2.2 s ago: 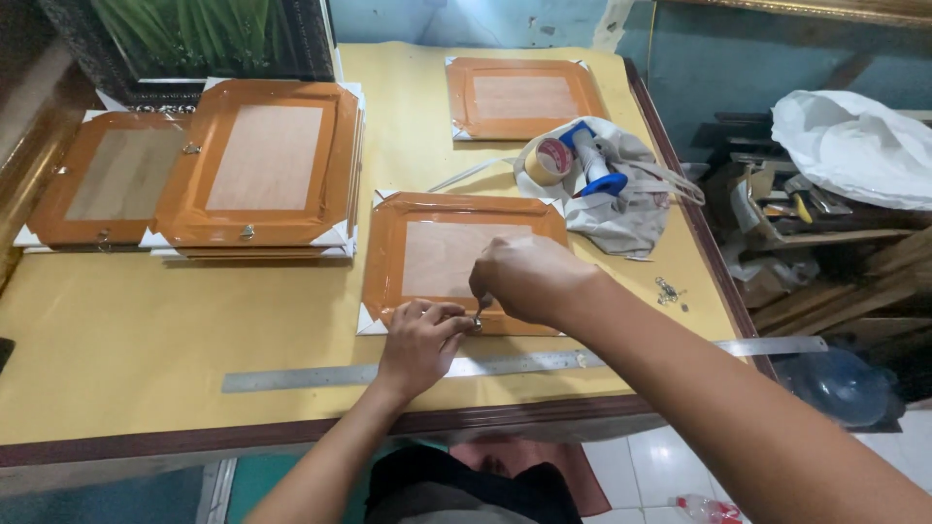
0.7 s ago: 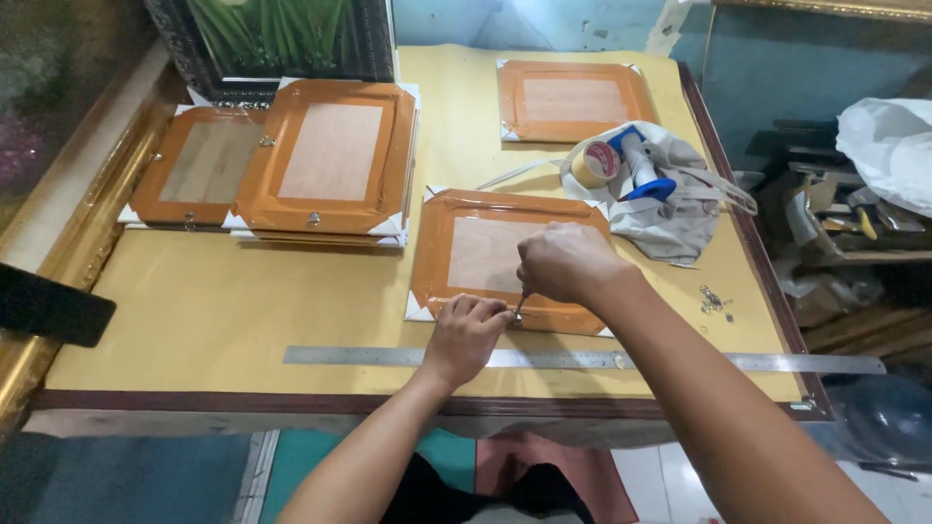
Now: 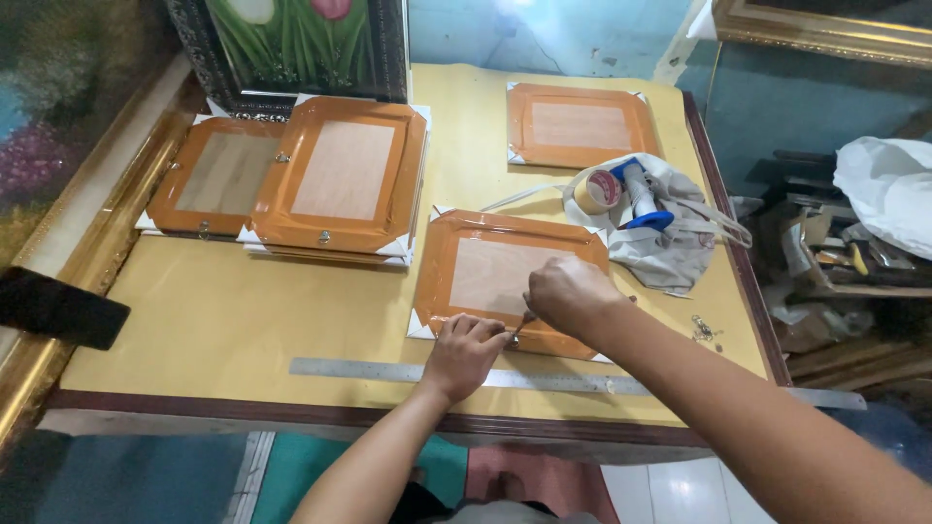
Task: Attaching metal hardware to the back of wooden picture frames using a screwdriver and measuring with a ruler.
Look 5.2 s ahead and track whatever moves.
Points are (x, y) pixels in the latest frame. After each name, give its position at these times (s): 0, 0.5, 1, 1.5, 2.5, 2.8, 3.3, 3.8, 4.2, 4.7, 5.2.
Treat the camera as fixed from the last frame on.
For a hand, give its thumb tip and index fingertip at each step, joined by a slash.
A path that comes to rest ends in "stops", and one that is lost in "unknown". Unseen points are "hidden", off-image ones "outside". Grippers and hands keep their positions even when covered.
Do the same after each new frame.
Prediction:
right hand: (533, 297)/(545, 298) (532, 304)/(518, 317) (530, 302)/(518, 310) (537, 300)/(530, 304) (531, 312)/(523, 319) (527, 312)/(540, 297) (521, 294)/(559, 294) (524, 297)/(555, 294) (536, 301)/(551, 297) (529, 305)/(532, 300) (547, 296)/(559, 295)

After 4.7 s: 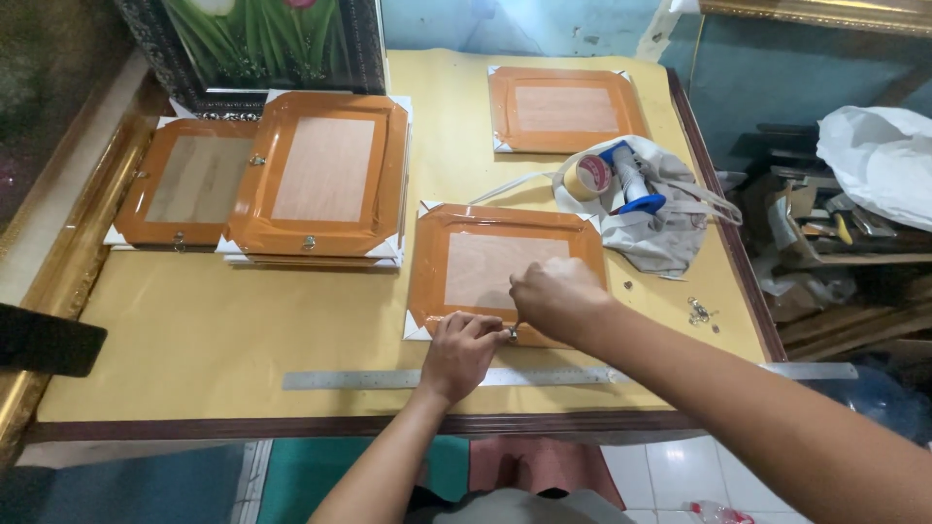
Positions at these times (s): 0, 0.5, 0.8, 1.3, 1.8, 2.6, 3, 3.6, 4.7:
small screwdriver: (520, 319) (538, 313) (526, 319) (526, 318) (518, 319) (526, 316) (527, 313) stops
right hand: (530, 302)/(533, 297) (548, 291)/(559, 289) (536, 316)/(542, 318) (542, 313)/(539, 315) (547, 335)/(522, 325) (526, 316)/(543, 294) (546, 307)/(541, 313) (540, 312)/(548, 304) (549, 305)/(539, 308)

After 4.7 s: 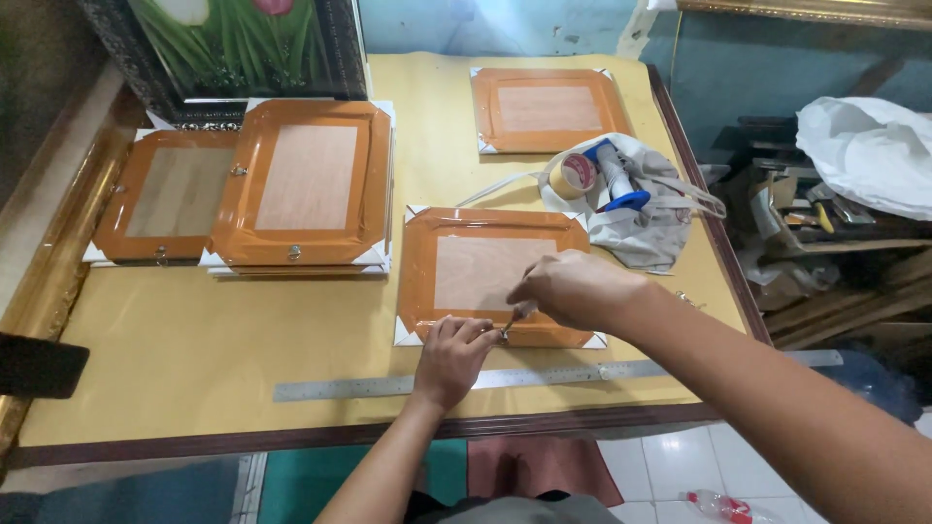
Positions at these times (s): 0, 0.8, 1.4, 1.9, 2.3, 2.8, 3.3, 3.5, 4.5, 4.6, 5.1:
right hand: (535, 305)/(525, 308) (530, 307)/(543, 300) (544, 310)/(526, 320) (546, 311)/(523, 322) (545, 311)/(521, 300) (540, 305)/(519, 299) (529, 309)/(519, 309) (525, 316)/(532, 317) (526, 318)/(531, 312) (529, 309)/(535, 299) (529, 303)/(545, 295)

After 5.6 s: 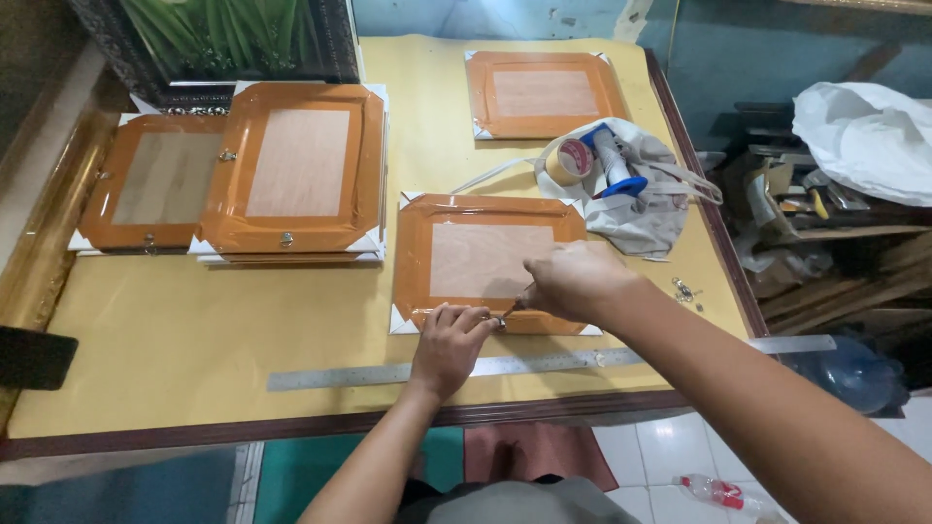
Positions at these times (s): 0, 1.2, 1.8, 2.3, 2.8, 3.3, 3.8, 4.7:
right hand: (526, 292)/(542, 284) (529, 298)/(527, 302) (514, 292)/(538, 293) (525, 291)/(549, 286) (518, 296)/(540, 293) (520, 286)/(552, 285) (513, 294)/(537, 285) (543, 295)/(547, 295)

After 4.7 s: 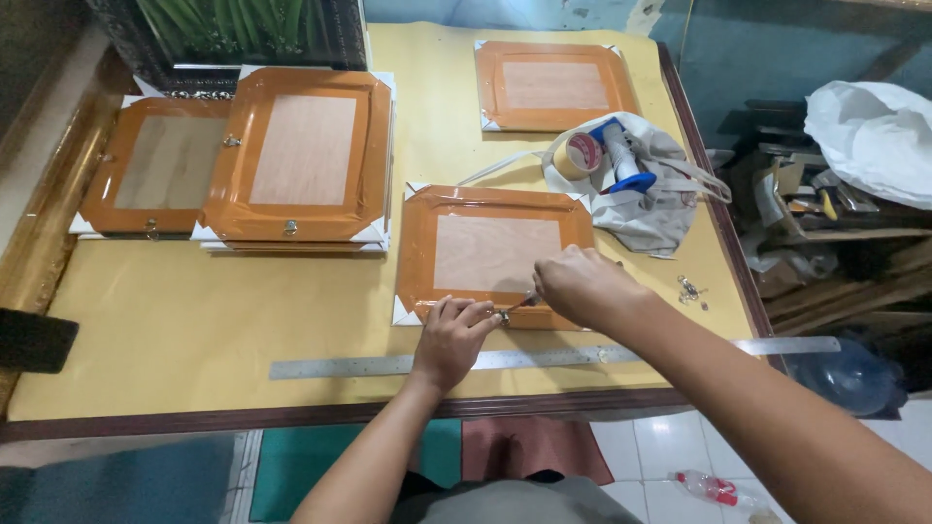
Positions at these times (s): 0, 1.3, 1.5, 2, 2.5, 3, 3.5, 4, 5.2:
right hand: (548, 290)/(552, 290) (562, 323)/(529, 296) (540, 284)/(556, 285) (526, 282)/(549, 278) (528, 283)/(551, 273) (538, 291)/(547, 287) (547, 279)/(543, 267) (541, 295)/(520, 270) (544, 293)/(544, 308)

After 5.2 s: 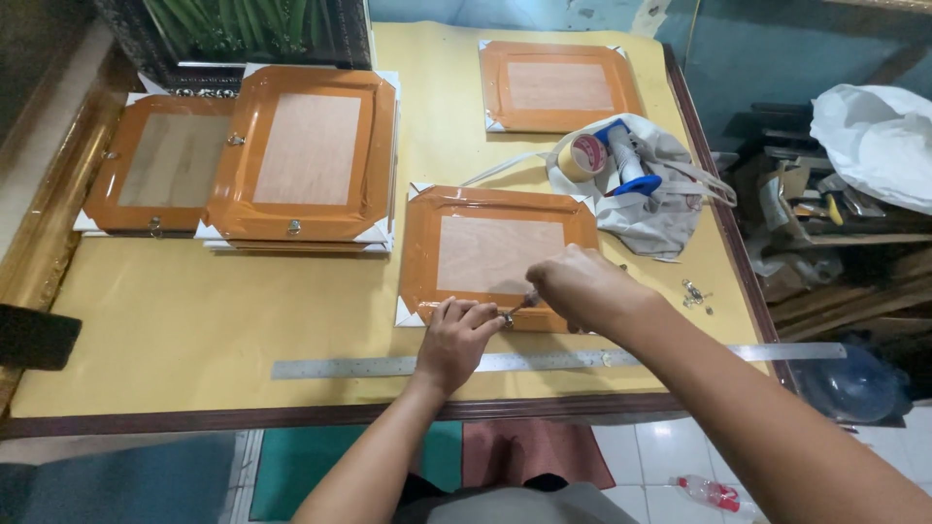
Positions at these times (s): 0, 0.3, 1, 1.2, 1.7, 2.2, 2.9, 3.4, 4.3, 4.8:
right hand: (548, 296)/(548, 312) (561, 301)/(538, 287) (538, 296)/(544, 290) (556, 302)/(531, 276) (555, 306)/(538, 286) (560, 301)/(528, 290) (538, 304)/(532, 303) (535, 305)/(543, 302) (551, 303)/(539, 306) (557, 318)/(533, 304)

